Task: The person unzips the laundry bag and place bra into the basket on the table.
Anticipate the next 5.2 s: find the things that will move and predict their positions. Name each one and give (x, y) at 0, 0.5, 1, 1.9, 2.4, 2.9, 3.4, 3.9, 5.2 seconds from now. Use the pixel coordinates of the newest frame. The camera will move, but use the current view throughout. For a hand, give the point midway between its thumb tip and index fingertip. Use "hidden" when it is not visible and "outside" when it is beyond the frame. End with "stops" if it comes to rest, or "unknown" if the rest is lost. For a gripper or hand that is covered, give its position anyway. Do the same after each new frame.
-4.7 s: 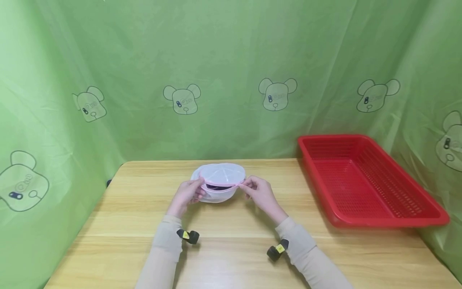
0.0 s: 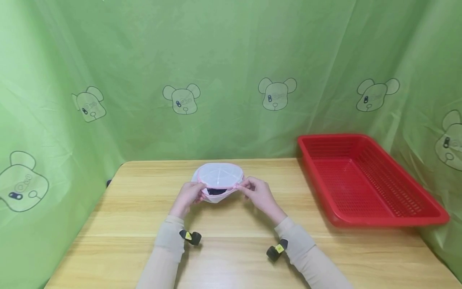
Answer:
left hand: (218, 188) (219, 188) (220, 188) (211, 180) (207, 176) (204, 176) (206, 179) stops
right hand: (250, 187) (252, 187) (253, 187) (254, 184) (251, 183) (247, 176) (236, 173) (229, 178) (235, 182)

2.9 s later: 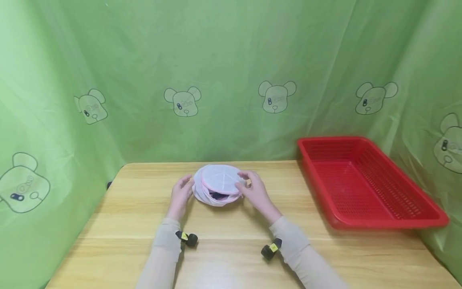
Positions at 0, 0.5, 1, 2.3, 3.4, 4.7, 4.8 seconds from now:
right hand: (248, 178) (236, 175) (230, 180) (235, 184) (238, 180) (252, 168) (254, 168)

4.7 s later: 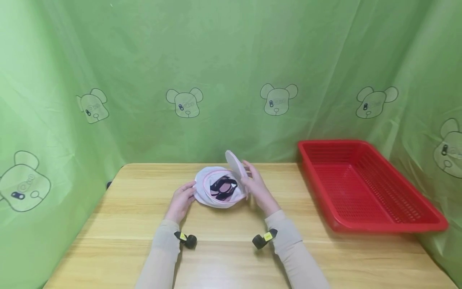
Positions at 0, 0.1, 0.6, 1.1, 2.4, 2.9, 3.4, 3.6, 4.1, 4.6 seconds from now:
right hand: (253, 170) (254, 170) (262, 169) (268, 168) (283, 169) (288, 172) (294, 175) (296, 177) (299, 184) (299, 190)

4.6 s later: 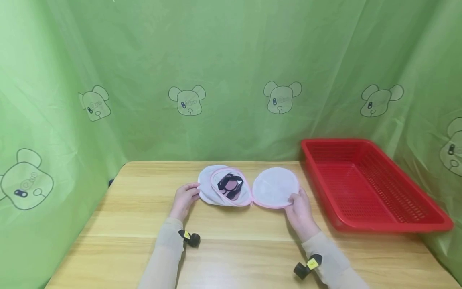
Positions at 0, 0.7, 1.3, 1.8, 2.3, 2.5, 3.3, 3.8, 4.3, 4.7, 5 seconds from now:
right hand: (302, 189) (304, 200) (308, 197) (313, 194) (310, 193) (309, 193) (304, 185) (288, 181) (270, 181) (254, 185) (248, 187)

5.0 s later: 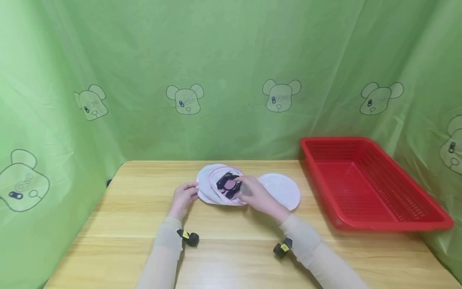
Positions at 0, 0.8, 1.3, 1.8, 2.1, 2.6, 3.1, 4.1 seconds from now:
right hand: (248, 186) (240, 190) (237, 189) (233, 189) (233, 189) (235, 189) (236, 189) (241, 187)

